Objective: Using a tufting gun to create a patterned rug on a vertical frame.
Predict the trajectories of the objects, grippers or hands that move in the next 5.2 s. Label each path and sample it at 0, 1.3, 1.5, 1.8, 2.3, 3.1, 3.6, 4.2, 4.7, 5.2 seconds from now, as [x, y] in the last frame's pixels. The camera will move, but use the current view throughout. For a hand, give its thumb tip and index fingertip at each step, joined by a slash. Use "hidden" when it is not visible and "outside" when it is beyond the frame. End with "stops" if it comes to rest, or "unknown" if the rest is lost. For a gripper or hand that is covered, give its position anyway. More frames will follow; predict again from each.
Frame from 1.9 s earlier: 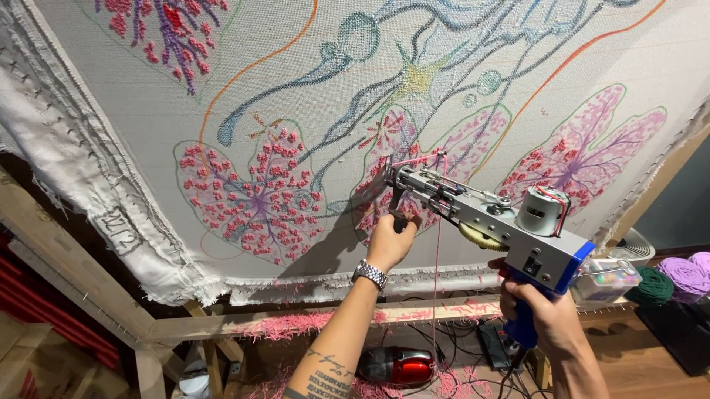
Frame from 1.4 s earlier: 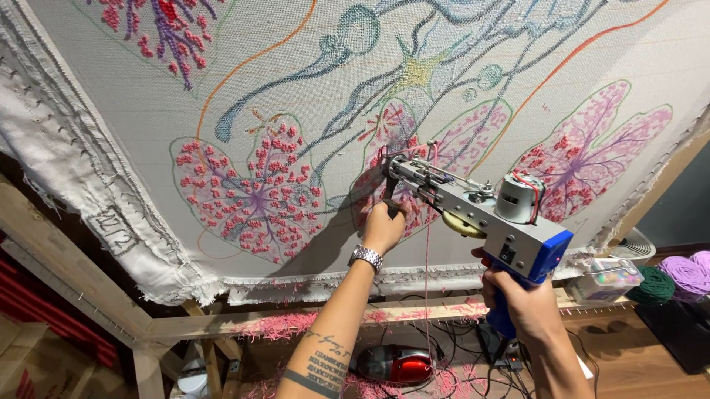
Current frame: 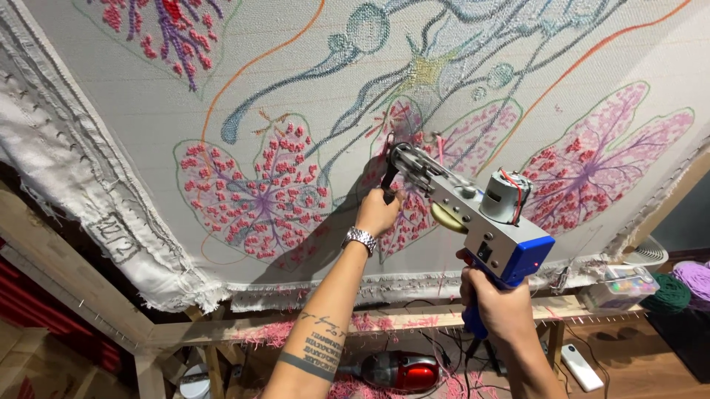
silver and blue tufting gun: [475, 215] [575, 245] [565, 246] [544, 237] [523, 230] [473, 210] [478, 210] [551, 230] [536, 232] [538, 236]
left hand: [404, 192]/[392, 202] [469, 232]/[478, 237] [462, 238]/[474, 240] [454, 237]/[459, 239] [456, 228]/[451, 231] [430, 198]/[428, 200] [427, 196]/[427, 197] [467, 220]/[474, 224] [457, 235]/[461, 236] [455, 236]/[456, 240]
right hand: [469, 269]/[463, 258] [592, 323]/[576, 306] [584, 318]/[567, 298] [561, 307]/[540, 287] [535, 294]/[517, 275] [470, 266]/[464, 257] [475, 266]/[466, 252] [567, 302]/[553, 288] [554, 302]/[547, 292] [557, 306]/[544, 294]

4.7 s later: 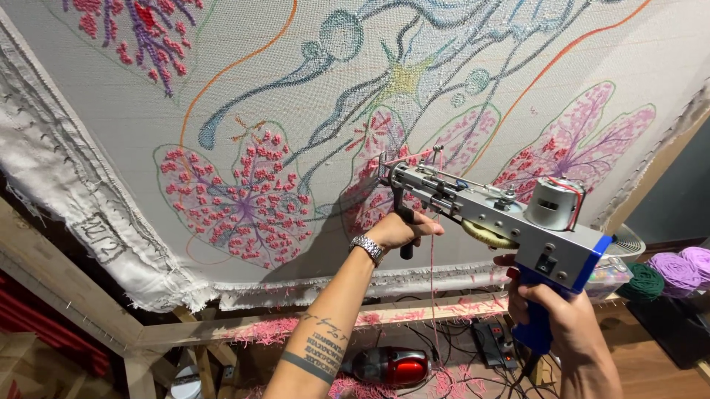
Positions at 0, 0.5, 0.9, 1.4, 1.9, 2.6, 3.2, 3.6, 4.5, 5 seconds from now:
silver and blue tufting gun: [507, 224] [509, 227] [515, 236] [515, 236] [511, 233] [508, 232] [495, 222] [473, 214] [460, 203] [500, 211]
left hand: [435, 229]/[440, 231] [434, 231]/[436, 234] [427, 230]/[442, 228] [425, 228]/[438, 229] [411, 241]/[439, 232] [429, 237]/[437, 238] [433, 218]/[436, 223] [420, 205]/[423, 207] [413, 188]/[415, 193] [431, 211]/[440, 209]
right hand: [523, 289]/[517, 279] [527, 293]/[516, 282] [533, 295]/[514, 277] [528, 297]/[519, 287] [526, 294]/[509, 277] [524, 294]/[515, 284] [502, 279]/[486, 261] [471, 268]/[465, 251] [465, 256]/[466, 255] [512, 266]/[504, 251]

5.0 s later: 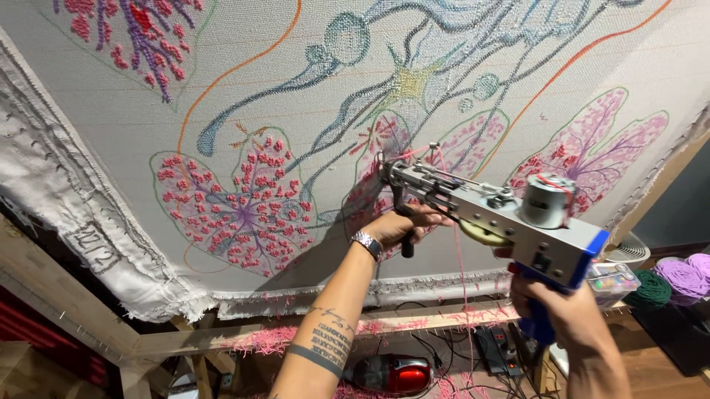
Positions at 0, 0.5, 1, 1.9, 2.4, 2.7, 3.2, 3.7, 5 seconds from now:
silver and blue tufting gun: [506, 221] [541, 233] [524, 237] [528, 241] [509, 228] [498, 219] [465, 214] [464, 210] [559, 237]
left hand: [433, 220]/[443, 217] [440, 233]/[461, 222] [447, 233]/[450, 227] [442, 248]/[450, 245] [443, 219]/[448, 227] [438, 212]/[444, 218] [418, 203]/[420, 209] [417, 197]/[419, 203] [470, 224]/[475, 227]
right hand: [520, 280]/[511, 263] [561, 302]/[554, 290] [549, 305]/[540, 286] [552, 310]/[534, 285] [528, 297]/[511, 274] [513, 286]/[498, 267] [473, 273]/[470, 270] [467, 270]/[464, 261] [580, 310]/[554, 276]

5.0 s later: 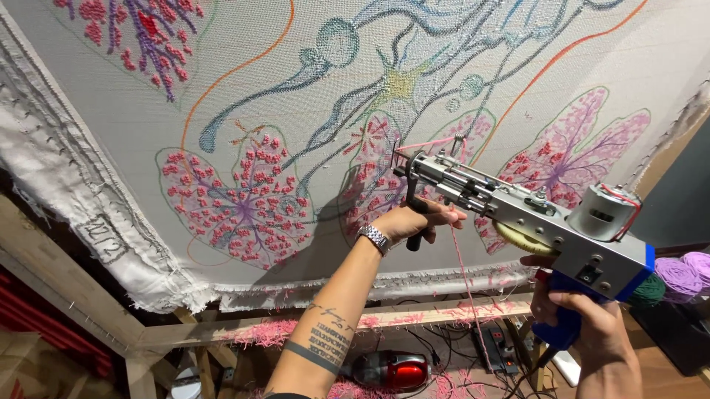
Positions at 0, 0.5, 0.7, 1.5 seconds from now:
silver and blue tufting gun: [538, 228] [511, 225] [504, 225] [443, 212]
left hand: [454, 217]/[461, 220] [434, 238]/[438, 238] [430, 243]/[432, 242] [410, 204]/[408, 208]
right hand: [556, 297]/[534, 266] [530, 291]/[519, 278] [521, 288]/[506, 270] [450, 272]/[465, 260]

